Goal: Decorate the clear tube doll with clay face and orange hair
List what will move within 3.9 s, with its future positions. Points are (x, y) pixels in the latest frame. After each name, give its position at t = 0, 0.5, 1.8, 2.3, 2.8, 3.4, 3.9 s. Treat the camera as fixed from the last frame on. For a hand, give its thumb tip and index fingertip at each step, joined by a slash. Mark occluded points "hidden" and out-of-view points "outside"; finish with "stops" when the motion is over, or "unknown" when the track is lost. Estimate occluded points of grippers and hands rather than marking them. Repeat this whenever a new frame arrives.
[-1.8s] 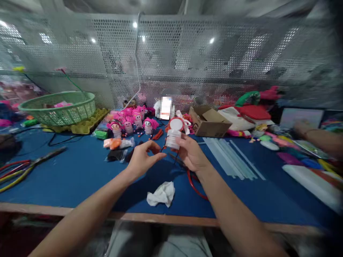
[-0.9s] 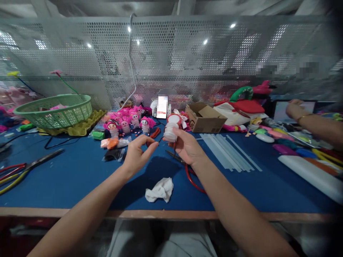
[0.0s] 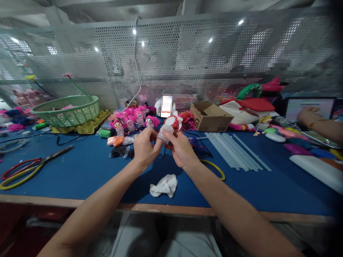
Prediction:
clear tube doll with orange hair: (168, 129) (168, 130) (170, 127) (168, 129) (172, 124) (174, 123) (179, 119)
left hand: (158, 138)/(157, 140) (161, 139)/(157, 135) (161, 140)/(158, 138) (160, 141)/(157, 140) (161, 136)/(163, 142) (164, 143)/(160, 146) (143, 143)/(140, 148)
right hand: (165, 130)/(165, 130) (167, 129)/(166, 129) (168, 130)/(169, 127) (164, 131)/(165, 127) (170, 128)/(170, 125) (171, 128)/(171, 122) (176, 125)/(174, 118)

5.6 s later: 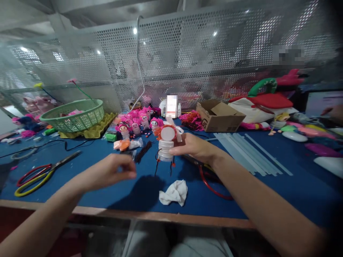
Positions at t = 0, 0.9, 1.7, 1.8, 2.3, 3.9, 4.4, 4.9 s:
right hand: (169, 153)/(161, 145) (165, 152)/(163, 149) (164, 147)/(161, 139) stops

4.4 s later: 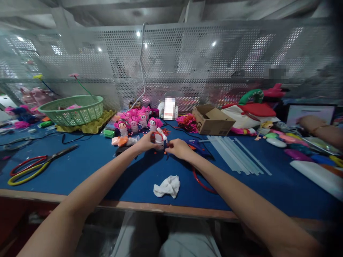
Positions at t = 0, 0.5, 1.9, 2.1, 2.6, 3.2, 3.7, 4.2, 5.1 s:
orange clay packet: (123, 141) (123, 141) (124, 140) (124, 134) (156, 149) (162, 158) (146, 156) (154, 164) (157, 159)
left hand: (161, 148)/(160, 136) (161, 145)/(158, 137) (128, 141)/(120, 138) (129, 140)/(126, 135) (155, 154)/(156, 147) (158, 162)/(161, 154) (144, 167)/(145, 155) (152, 173)/(153, 159) (162, 164)/(158, 155)
right hand: (166, 150)/(166, 150) (163, 148)/(163, 152) (171, 145)/(172, 147) (169, 146)/(170, 148) (163, 150)/(163, 147) (167, 158)/(165, 154) (158, 161)/(157, 160) (158, 164)/(160, 161) (165, 158)/(160, 157)

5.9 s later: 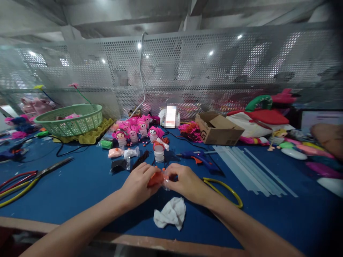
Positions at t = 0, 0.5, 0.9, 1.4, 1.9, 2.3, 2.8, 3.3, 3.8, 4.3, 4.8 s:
orange clay packet: (158, 179) (159, 177) (160, 178) (160, 177) (159, 177) (160, 175) (159, 176) (158, 175) (154, 176) (128, 173) (125, 172)
left hand: (159, 181)/(162, 175) (160, 178)/(162, 171) (160, 179)/(163, 173) (158, 178)/(161, 173) (159, 180)/(160, 174) (160, 180)/(160, 169) (160, 180)/(161, 170) (158, 178)/(160, 170) (153, 179)/(154, 172) (129, 176)/(125, 168) (116, 153)/(114, 150)
right hand: (165, 181)/(165, 183) (165, 179)/(165, 180) (167, 178)/(168, 183) (166, 176)/(164, 179) (165, 176)/(163, 177) (166, 171)/(163, 170) (165, 174)/(164, 172) (168, 176)/(163, 176) (165, 174)/(158, 172) (162, 175)/(159, 173) (162, 176)/(159, 177)

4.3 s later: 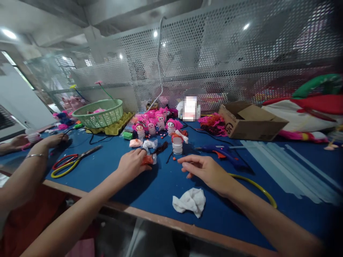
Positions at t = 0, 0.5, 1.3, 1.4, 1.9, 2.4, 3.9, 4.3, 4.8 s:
peach clay packet: (135, 143) (135, 142) (173, 154) (181, 156) (181, 158) (182, 159) (180, 161) stops
left hand: (149, 164)/(145, 156) (136, 142)/(134, 140) (164, 157)/(172, 148) (171, 162)/(182, 150) (177, 161)/(181, 150) (179, 161)/(182, 159) (183, 163)/(184, 161) (183, 161)/(180, 157) (185, 163)/(181, 159)
right hand: (181, 164)/(177, 162) (181, 165)/(178, 166) (185, 157)/(183, 157) (186, 156)/(186, 157) (190, 156)/(190, 157) (193, 160)/(189, 160) (186, 163)/(183, 162) stops

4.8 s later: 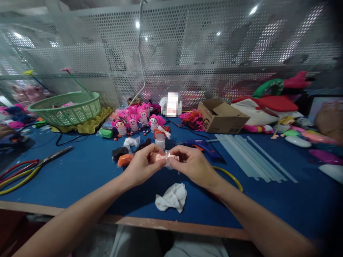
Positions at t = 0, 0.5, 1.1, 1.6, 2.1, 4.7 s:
peach clay packet: (160, 158) (161, 158) (162, 158) (161, 158) (156, 153) (108, 151)
small piece of peach clay: hidden hidden (178, 156) (179, 157) (181, 147) hidden
left hand: (167, 161)/(163, 157) (167, 166)/(163, 154) (166, 163)/(163, 154) (165, 164)/(163, 154) (160, 158)/(156, 149) (217, 165)/(205, 109)
right hand: (168, 159)/(167, 160) (170, 158)/(167, 156) (170, 160)/(171, 159) (170, 162)/(171, 161) (174, 151)/(175, 145) (184, 119)/(152, 112)

